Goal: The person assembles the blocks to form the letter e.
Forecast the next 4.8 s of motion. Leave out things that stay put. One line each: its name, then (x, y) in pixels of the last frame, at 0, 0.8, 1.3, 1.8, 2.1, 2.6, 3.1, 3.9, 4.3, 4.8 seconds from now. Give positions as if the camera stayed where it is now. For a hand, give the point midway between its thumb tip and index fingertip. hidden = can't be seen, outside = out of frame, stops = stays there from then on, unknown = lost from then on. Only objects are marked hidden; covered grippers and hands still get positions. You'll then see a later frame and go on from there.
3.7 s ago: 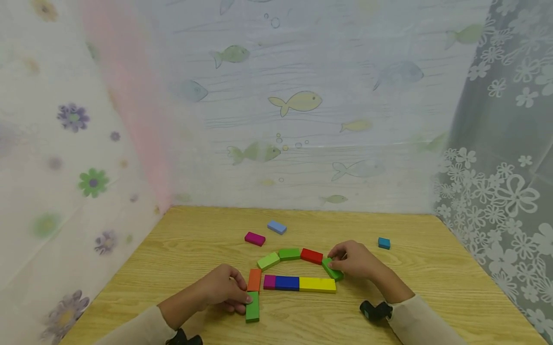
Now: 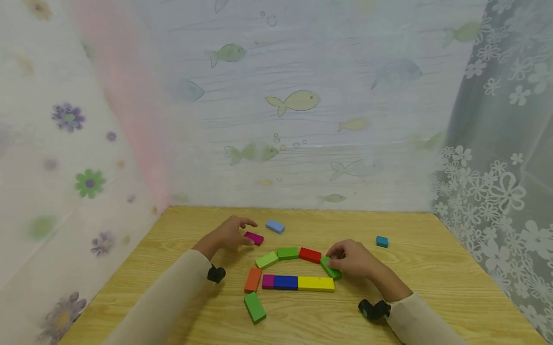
long magenta block: (254, 239) (254, 238) (252, 234) (253, 235) (257, 242) (262, 259) (267, 279) (276, 313) (275, 326) (276, 329)
left hand: (254, 234) (252, 239) (250, 235) (251, 236) (255, 243) (260, 260) (266, 280) (272, 312) (271, 323) (270, 329)

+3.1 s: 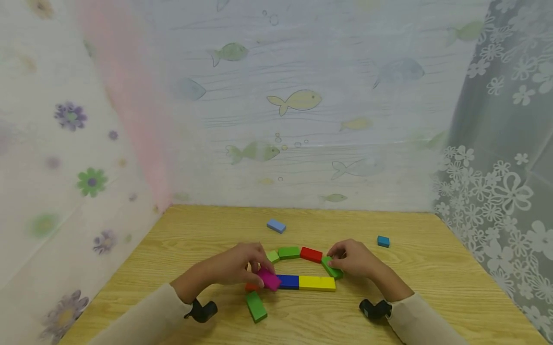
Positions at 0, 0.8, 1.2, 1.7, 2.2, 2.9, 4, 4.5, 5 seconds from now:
long magenta block: (269, 279) (277, 312) (277, 325) stops
left hand: (267, 280) (273, 311) (272, 323) (271, 328) (270, 329) (270, 329) (279, 317) (289, 275) (290, 251)

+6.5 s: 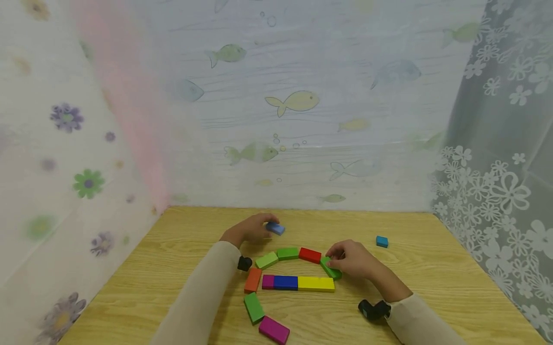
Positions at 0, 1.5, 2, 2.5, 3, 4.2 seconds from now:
light blue rectangular block: (276, 228) (275, 226) (274, 224) (280, 231) (281, 242) (303, 308)
left hand: (273, 229) (269, 226) (268, 225) (270, 233) (270, 246) (291, 308)

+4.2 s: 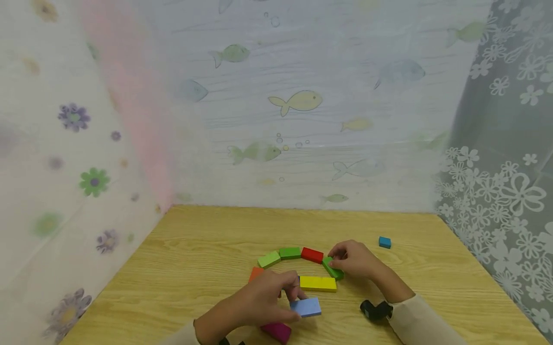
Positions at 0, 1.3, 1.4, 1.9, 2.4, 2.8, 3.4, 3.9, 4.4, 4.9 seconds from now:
light blue rectangular block: (306, 308) (308, 340) stops
left hand: (294, 308) (300, 339) (300, 339) (301, 340) (301, 339) (301, 339) (301, 339) (301, 340) (300, 342) outside
right hand: (326, 262) (326, 260) (326, 260) (327, 260) (327, 261) (327, 260) (328, 256) (350, 239) (370, 236) (376, 242)

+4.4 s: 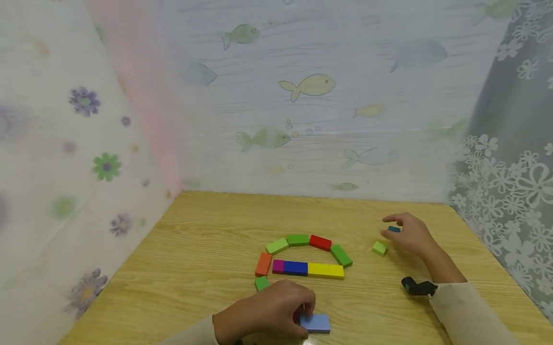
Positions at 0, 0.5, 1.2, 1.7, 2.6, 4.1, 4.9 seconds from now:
small teal block: (394, 230) (394, 231) (395, 232) (390, 231) (372, 245) (343, 311) (337, 319)
right hand: (378, 226) (383, 232) (389, 232) (385, 232) (368, 246) (341, 311) (335, 320)

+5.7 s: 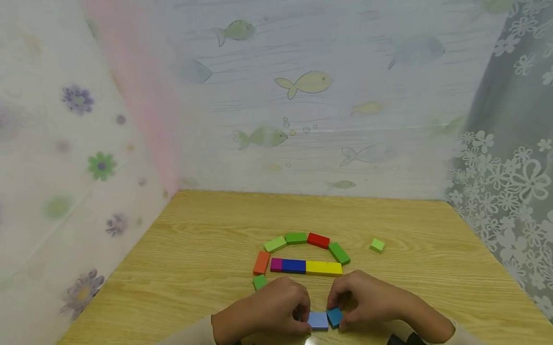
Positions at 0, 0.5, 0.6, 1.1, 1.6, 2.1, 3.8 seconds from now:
right hand: (331, 317) (333, 303) (335, 298) (347, 259) (366, 241) (374, 245) (376, 249)

